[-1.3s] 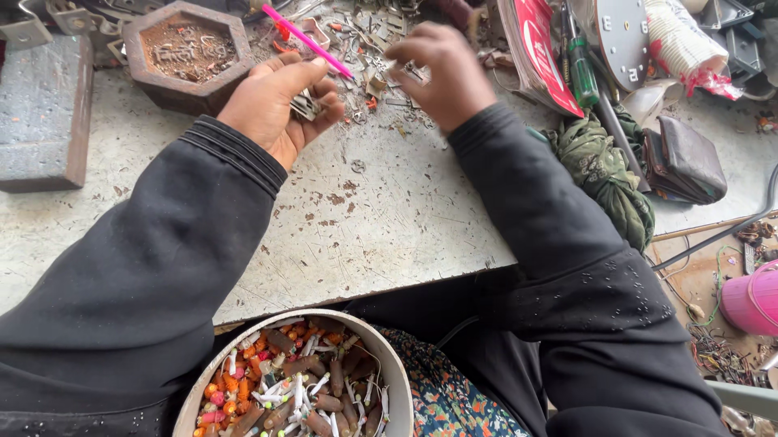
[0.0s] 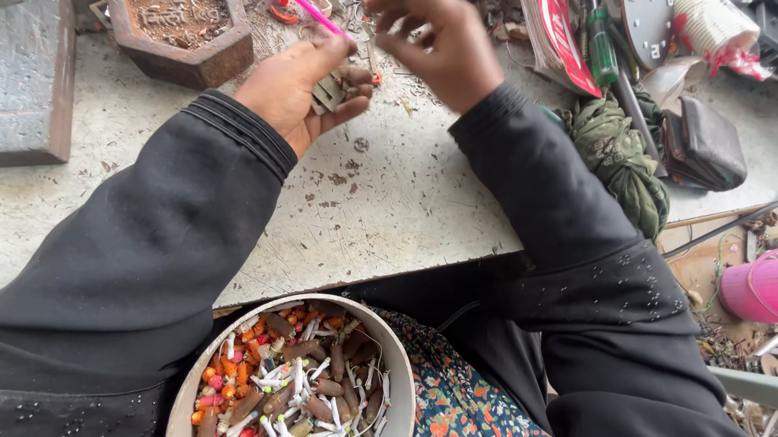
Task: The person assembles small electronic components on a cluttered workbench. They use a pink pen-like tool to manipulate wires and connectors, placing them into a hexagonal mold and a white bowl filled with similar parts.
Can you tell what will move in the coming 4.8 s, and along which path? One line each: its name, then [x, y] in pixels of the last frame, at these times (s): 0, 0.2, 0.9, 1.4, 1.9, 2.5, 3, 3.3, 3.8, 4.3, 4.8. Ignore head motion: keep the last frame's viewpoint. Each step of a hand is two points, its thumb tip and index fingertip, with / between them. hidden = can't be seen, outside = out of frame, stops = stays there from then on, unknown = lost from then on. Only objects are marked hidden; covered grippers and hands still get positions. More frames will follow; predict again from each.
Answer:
bunch of small flat metal pieces: [328, 92] [307, 79] [323, 85] [249, 36] [295, 59] [325, 74] [342, 97] [342, 95] [339, 91] [338, 91] [326, 74]
left hand: [335, 37]/[349, 49] [320, 34]/[329, 28] [327, 34]/[337, 42] outside [319, 47]/[319, 22] [361, 79]/[357, 63] [364, 90]/[377, 82] [369, 86]/[379, 82] [376, 87]/[374, 79] [363, 78]/[360, 68] [342, 52]/[348, 51]
right hand: [384, 40]/[379, 19] [411, 38]/[405, 29] [372, 48]/[365, 37] [381, 44]/[363, 45] [410, 82]/[408, 65] [390, 76]/[380, 50] [417, 63]/[421, 33] [409, 93]/[414, 53] [422, 47]/[416, 25] [486, 26]/outside [440, 116]/[445, 89]

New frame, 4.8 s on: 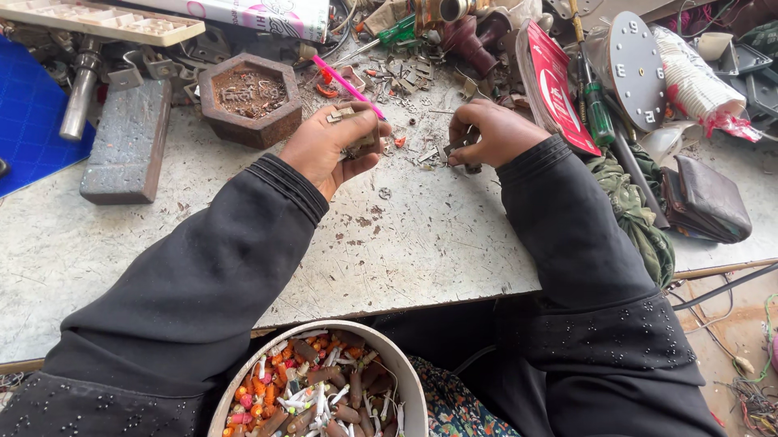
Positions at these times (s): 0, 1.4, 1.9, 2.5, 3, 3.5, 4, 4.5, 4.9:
bunch of small flat metal pieces: [354, 131] [381, 156] [369, 142] [359, 149] [360, 145] [354, 139] [355, 136] [341, 127] [354, 132]
left hand: [367, 114]/[372, 113] [390, 123]/[390, 125] [384, 127]/[379, 118] [372, 133]/[370, 119] [371, 135]/[371, 118] [366, 119]/[371, 113] [361, 111]/[364, 102] [352, 107]/[348, 89] [356, 104]/[359, 87]
right hand: [452, 163]/[456, 140] [412, 142]/[405, 128] [438, 151]/[440, 141] [440, 155]/[430, 149] [443, 154]/[438, 141] [419, 147]/[419, 135] [390, 130]/[395, 102] [379, 235]/[376, 224] [378, 147]/[381, 137]

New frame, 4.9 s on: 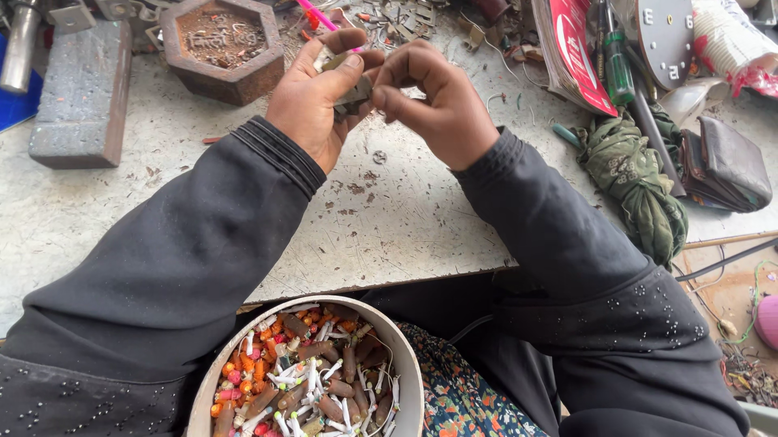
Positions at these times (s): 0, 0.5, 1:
bunch of small flat metal pieces: [349, 89] [359, 92] [375, 85]
left hand: [351, 55]/[355, 34] [345, 42]/[374, 29] [355, 36]/[376, 6]
right hand: [375, 106]/[379, 95] [371, 93]/[369, 48] [365, 99]/[364, 54]

